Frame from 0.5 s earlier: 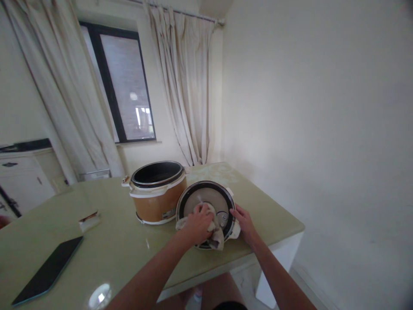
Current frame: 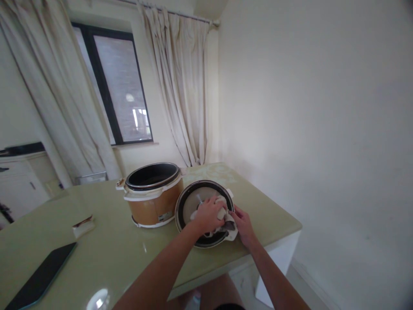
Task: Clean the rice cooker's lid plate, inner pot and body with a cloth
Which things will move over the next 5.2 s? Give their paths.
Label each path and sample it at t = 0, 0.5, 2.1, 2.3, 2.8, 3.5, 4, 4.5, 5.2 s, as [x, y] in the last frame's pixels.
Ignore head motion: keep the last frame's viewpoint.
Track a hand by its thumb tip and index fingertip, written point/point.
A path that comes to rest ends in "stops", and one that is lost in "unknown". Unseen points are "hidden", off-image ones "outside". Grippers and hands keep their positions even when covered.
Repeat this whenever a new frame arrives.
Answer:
beige cleaning cloth: [219, 215] [202, 216] hidden [194, 209] [222, 212] [218, 229] [197, 214] [223, 211] [199, 209]
left hand: [221, 220]/[223, 209] [199, 218]/[203, 210] unknown
right hand: [227, 211]/[224, 206] [228, 211]/[224, 203] [228, 211]/[225, 204] [228, 211]/[224, 203] [229, 210]/[225, 210] [227, 211]/[224, 210] [227, 212]/[223, 205] [225, 213]/[223, 215] [226, 216]/[223, 215]

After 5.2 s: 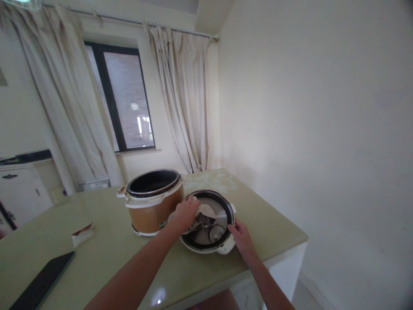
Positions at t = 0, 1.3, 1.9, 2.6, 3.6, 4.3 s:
beige cleaning cloth: [199, 217] [202, 229] [216, 221] [198, 219] [206, 233] [203, 209]
left hand: [193, 213]/[199, 206] [196, 225]/[200, 218] [219, 211]/[225, 207] [191, 218]/[199, 208] [207, 248]/[208, 232] [200, 209]/[203, 199]
right hand: [226, 224]/[224, 223] [228, 226]/[225, 227] [227, 226]/[225, 228] [227, 225]/[223, 223] [224, 226]/[228, 213] [226, 231]/[229, 212]

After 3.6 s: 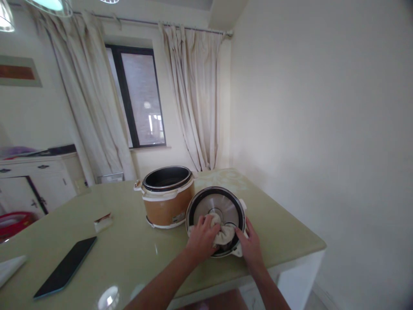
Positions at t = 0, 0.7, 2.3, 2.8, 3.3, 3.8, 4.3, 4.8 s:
beige cleaning cloth: [216, 232] [213, 208] [217, 238] [204, 215] [229, 210] [220, 228] [213, 234] [208, 220]
left hand: [217, 247]/[218, 231] [211, 208]/[213, 198] [216, 249]/[219, 238] [199, 214]/[207, 205] [230, 218]/[235, 208] [221, 238]/[228, 229] [209, 239]/[217, 227] [202, 220]/[207, 208]
right hand: [235, 226]/[238, 214] [237, 232]/[240, 213] [236, 231]/[239, 215] [237, 234]/[240, 215] stops

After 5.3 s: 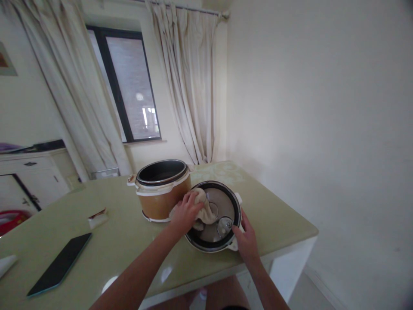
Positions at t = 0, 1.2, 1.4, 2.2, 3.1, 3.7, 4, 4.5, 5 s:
beige cleaning cloth: [199, 209] [224, 213] [215, 214] [215, 218] [205, 228] [214, 219] [220, 211] [205, 221] [217, 220]
left hand: [196, 215]/[204, 205] [230, 221]/[233, 210] [214, 222]/[219, 211] [217, 222]/[223, 218] [204, 229]/[207, 218] [217, 220]/[221, 213] [223, 206]/[228, 201] [205, 222]/[207, 214] [225, 220]/[226, 218]

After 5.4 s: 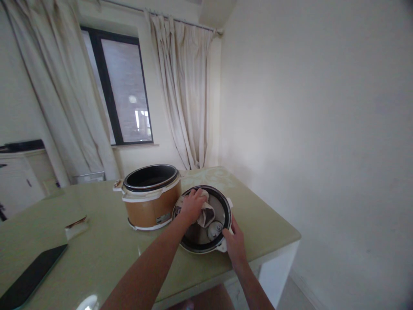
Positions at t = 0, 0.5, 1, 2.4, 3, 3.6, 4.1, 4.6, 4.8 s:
beige cleaning cloth: [201, 209] [202, 242] [195, 240] [192, 225] [193, 214] [192, 220] [201, 215] [195, 216] [206, 223]
left hand: [201, 204]/[206, 203] [203, 251]/[213, 221] [190, 224]/[194, 212] [187, 231]/[188, 219] [187, 231]/[189, 218] [183, 231]/[180, 216] [185, 230]/[177, 209] [183, 230]/[175, 210] [181, 228]/[174, 210]
right hand: [224, 229]/[225, 209] [224, 226]/[236, 211] [201, 244]/[195, 215] [184, 223]/[187, 199] [195, 222]/[188, 202] [188, 235]/[186, 213] [203, 223]/[194, 213] [191, 224]/[184, 212] [207, 225]/[198, 220]

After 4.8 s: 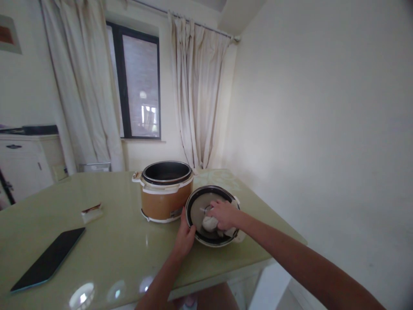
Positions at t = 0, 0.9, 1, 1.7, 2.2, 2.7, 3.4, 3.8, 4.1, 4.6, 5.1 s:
beige cleaning cloth: [216, 221] [207, 226] [207, 226] [215, 200] [216, 226] [212, 203] [222, 202] [220, 218] [221, 201] [205, 217] [227, 217]
left hand: [192, 224]/[185, 206] [189, 219]/[185, 207] [186, 218]/[184, 207] [187, 216]/[185, 206] [187, 216]/[186, 206] [187, 216]/[186, 206] [186, 216]/[186, 205] [187, 215]/[186, 205] [187, 216]/[186, 205] [183, 214]/[185, 206] [184, 214]/[186, 206]
right hand: [218, 224]/[209, 218] [201, 236]/[197, 220] [202, 238]/[196, 222] [210, 203]/[206, 194] [215, 236]/[204, 233] [203, 203]/[199, 196] [216, 207]/[212, 202] [214, 225]/[209, 220] [213, 198]/[211, 194] [196, 223]/[189, 215] [222, 220]/[219, 220]

